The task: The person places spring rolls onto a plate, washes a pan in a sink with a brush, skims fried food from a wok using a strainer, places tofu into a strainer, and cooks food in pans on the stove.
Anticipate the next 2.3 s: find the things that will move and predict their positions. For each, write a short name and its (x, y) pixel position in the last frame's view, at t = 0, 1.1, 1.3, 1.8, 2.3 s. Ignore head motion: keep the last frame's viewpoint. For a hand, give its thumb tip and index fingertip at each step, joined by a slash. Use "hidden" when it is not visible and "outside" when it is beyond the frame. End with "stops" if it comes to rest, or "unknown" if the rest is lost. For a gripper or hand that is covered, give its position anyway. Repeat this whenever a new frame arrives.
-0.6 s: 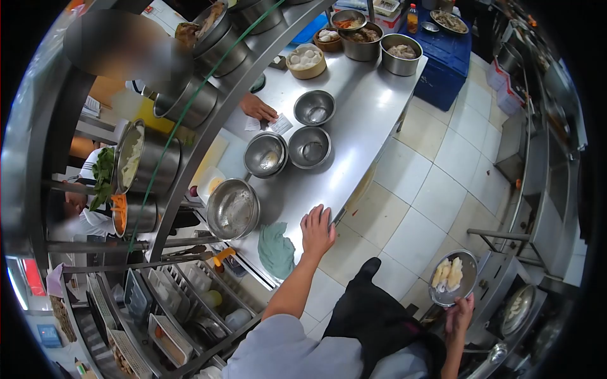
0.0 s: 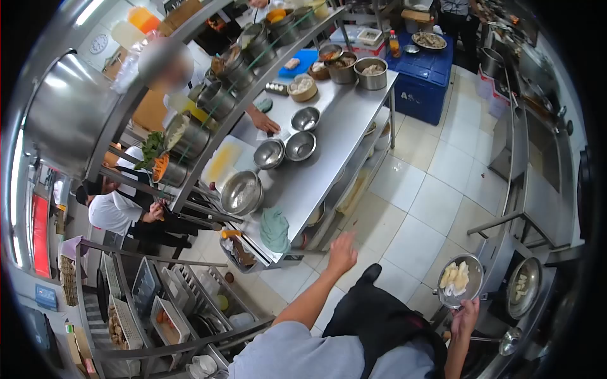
small steel bowl of pale sliced food: (459, 280) outside outside outside (513, 358)
left hand: (353, 251)/(353, 235) (490, 372)/(500, 377) outside outside (508, 364)/(515, 359)
right hand: (464, 301)/(469, 290) outside outside outside (501, 375)/(506, 369)

